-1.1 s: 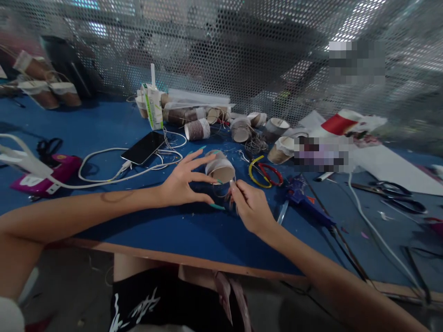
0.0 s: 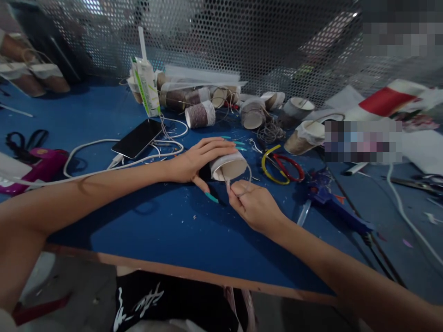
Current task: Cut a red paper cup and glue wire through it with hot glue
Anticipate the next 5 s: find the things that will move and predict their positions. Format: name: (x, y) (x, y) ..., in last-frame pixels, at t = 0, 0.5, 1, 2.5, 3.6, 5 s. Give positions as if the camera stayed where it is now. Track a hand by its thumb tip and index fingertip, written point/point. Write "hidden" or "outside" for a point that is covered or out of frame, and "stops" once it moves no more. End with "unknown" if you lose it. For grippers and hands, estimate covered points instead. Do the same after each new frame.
right hand: (228, 188)/(228, 198) (234, 192)/(234, 204) (233, 192)/(236, 206) (224, 191)/(234, 196) (223, 192)/(233, 195) (241, 201)/(246, 195)

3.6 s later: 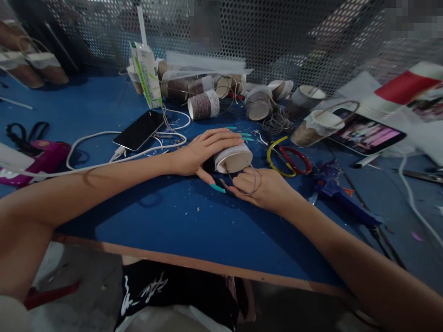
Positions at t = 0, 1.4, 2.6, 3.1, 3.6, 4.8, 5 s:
twine-wrapped paper cup with white trim and loop handle: (232, 159) (232, 157) (242, 152) (240, 150) (249, 150) (270, 171) (269, 170)
left hand: (218, 187)/(244, 142) (218, 187)/(241, 142) (237, 151)/(244, 131) (233, 161)/(238, 130) (225, 144)/(241, 128) (252, 218)/(254, 219) (253, 217)/(252, 216)
right hand: (228, 185)/(238, 188) (247, 193)/(252, 187) (244, 185)/(254, 140) (222, 177)/(235, 136) (230, 165)/(262, 131) (256, 161)/(303, 146) (253, 160)/(302, 145)

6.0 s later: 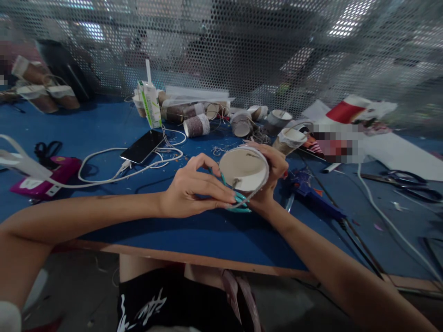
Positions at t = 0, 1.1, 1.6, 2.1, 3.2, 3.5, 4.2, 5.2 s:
twine-wrapped paper cup with white trim and loop handle: (244, 171) (229, 178) (231, 180) (231, 181) (225, 161) (221, 162) (232, 156) (245, 145)
left hand: (236, 208)/(235, 203) (214, 184)/(220, 119) (215, 155)/(228, 128) (214, 150)/(227, 132) (221, 187)/(229, 135) (219, 185)/(223, 136) (210, 135)/(210, 127) (200, 148)/(199, 107)
right hand: (228, 175)/(259, 151) (237, 186)/(215, 166) (238, 188)/(214, 166) (238, 191)/(211, 169) (248, 180)/(225, 155) (246, 160)/(243, 158) (224, 170)/(228, 152) (235, 157)/(245, 146)

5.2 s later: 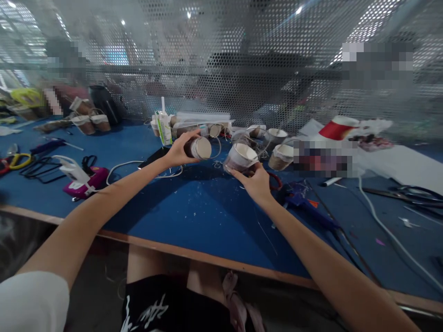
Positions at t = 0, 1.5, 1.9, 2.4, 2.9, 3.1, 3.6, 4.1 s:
twine-wrapped paper cup with white trim and loop handle: (240, 160) (257, 155) (266, 155) (267, 154) (257, 155) (238, 162) stops
twine-wrapped paper cup with white trim: (198, 148) (208, 170) (210, 148) (212, 157) stops
left hand: (202, 161)/(201, 129) (208, 176)/(218, 161) (212, 151)/(217, 138) (207, 134)/(204, 123) (196, 140)/(204, 123) (194, 137)/(205, 116) (199, 132)/(197, 114) (188, 145)/(192, 123)
right hand: (231, 169)/(241, 160) (241, 163)/(259, 157) (248, 160)/(270, 155) (249, 160)/(271, 155) (240, 163)/(259, 158) (227, 171)/(240, 163) (226, 173)/(236, 164) (226, 172)/(237, 164)

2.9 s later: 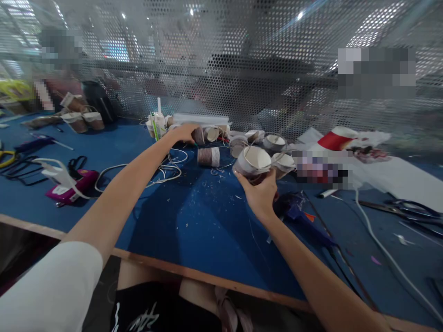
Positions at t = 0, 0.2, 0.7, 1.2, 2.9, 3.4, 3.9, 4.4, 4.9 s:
twine-wrapped paper cup with white trim and loop handle: (253, 164) (233, 170) (232, 171) (232, 171) (235, 170) (244, 166) (231, 172) (201, 193) (192, 186)
twine-wrapped paper cup with white trim: (208, 157) (208, 157) (208, 157) (208, 157) (208, 157) (212, 159) (210, 156) (200, 160) (200, 160)
twine-wrapped paper cup with white trim: (197, 136) (197, 131) (197, 128) (197, 145) stops
clear bag of glue sticks: (201, 120) (201, 120) (201, 120) (201, 120) (225, 143) (222, 141) stops
left hand: (191, 143)/(201, 126) (190, 140)/(202, 119) (194, 136)/(194, 116) (184, 148)/(188, 126) (186, 136)/(199, 132) (204, 165)/(214, 148) (202, 178)/(215, 145) (197, 211)/(202, 171) (188, 205)/(192, 165)
right hand: (235, 172)/(255, 167) (222, 180)/(235, 171) (220, 181)/(231, 172) (221, 181)/(232, 172) (222, 179)/(235, 165) (228, 176)/(244, 168) (217, 185)/(231, 170) (193, 219)/(198, 189) (212, 191)/(219, 198)

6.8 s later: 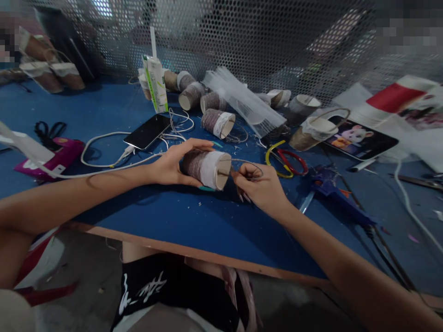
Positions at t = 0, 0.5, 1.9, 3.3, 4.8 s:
twine-wrapped paper cup with white trim and loop handle: (208, 170) (208, 162) (206, 145) (222, 116) (247, 108)
left hand: (202, 189)/(216, 145) (198, 185)/(212, 139) (198, 162)/(204, 129) (215, 126)/(225, 110) (229, 104)/(228, 95)
right hand: (231, 173)/(247, 184) (234, 173)/(240, 183) (229, 183)/(237, 165) (268, 147)/(265, 146) (254, 145)/(253, 158)

